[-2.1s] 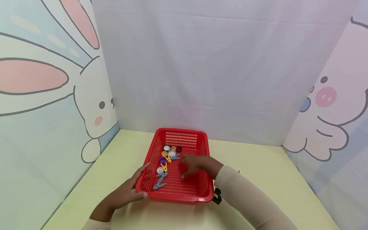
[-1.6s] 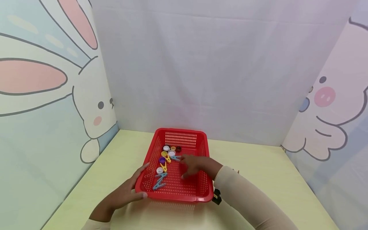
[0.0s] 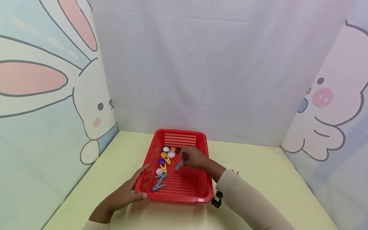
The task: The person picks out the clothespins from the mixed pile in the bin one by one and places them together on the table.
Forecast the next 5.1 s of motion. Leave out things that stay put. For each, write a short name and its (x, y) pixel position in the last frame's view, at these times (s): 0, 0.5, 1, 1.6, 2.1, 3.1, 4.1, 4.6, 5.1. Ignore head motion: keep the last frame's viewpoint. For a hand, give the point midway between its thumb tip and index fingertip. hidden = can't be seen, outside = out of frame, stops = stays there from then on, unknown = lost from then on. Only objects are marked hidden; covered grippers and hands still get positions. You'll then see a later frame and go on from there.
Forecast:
light blue clothespin: (179, 165) (179, 162) (176, 162) (177, 162) (180, 163) (204, 167) (225, 177) (230, 180) (230, 184)
right hand: (180, 165) (180, 165) (178, 166) (176, 162) (178, 163) (202, 165) (227, 175) (231, 179) (232, 182)

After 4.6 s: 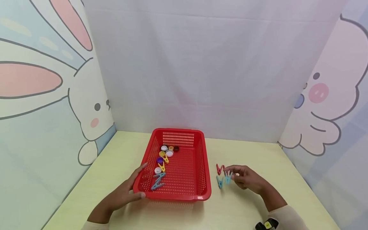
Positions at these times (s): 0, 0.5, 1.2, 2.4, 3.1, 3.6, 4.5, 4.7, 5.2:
right hand: (229, 176) (230, 179) (228, 182) (229, 188) (228, 188) (230, 184) (223, 171) (220, 167) (208, 160)

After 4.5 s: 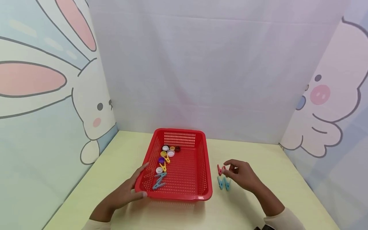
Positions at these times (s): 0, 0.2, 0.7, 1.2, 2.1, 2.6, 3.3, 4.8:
right hand: (224, 171) (221, 168) (209, 160) (185, 161) (166, 181) (165, 190) (168, 196) (167, 197)

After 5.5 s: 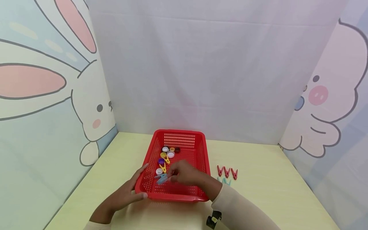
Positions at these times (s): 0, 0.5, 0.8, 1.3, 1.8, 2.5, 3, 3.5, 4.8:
light blue clothespin: (163, 180) (164, 179) (164, 178) (165, 177) (163, 176) (168, 176) (178, 174) (197, 171) (235, 181)
right hand: (167, 185) (168, 182) (167, 179) (167, 179) (165, 179) (167, 173) (177, 172) (195, 168) (235, 178)

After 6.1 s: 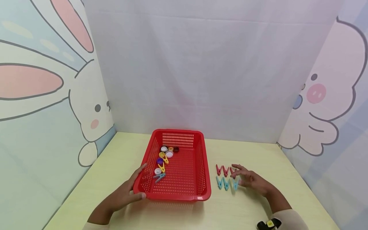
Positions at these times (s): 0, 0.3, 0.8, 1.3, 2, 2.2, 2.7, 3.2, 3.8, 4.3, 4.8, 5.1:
right hand: (237, 182) (236, 183) (236, 183) (235, 182) (235, 177) (233, 175) (224, 167) (206, 160) (182, 160) (164, 164) (151, 162) (151, 163)

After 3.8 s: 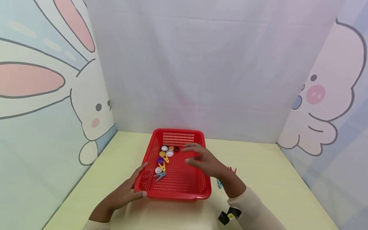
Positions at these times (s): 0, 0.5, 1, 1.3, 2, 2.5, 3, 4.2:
right hand: (183, 159) (165, 163) (152, 161) (152, 161) (159, 174) (163, 178) (164, 183) (165, 184)

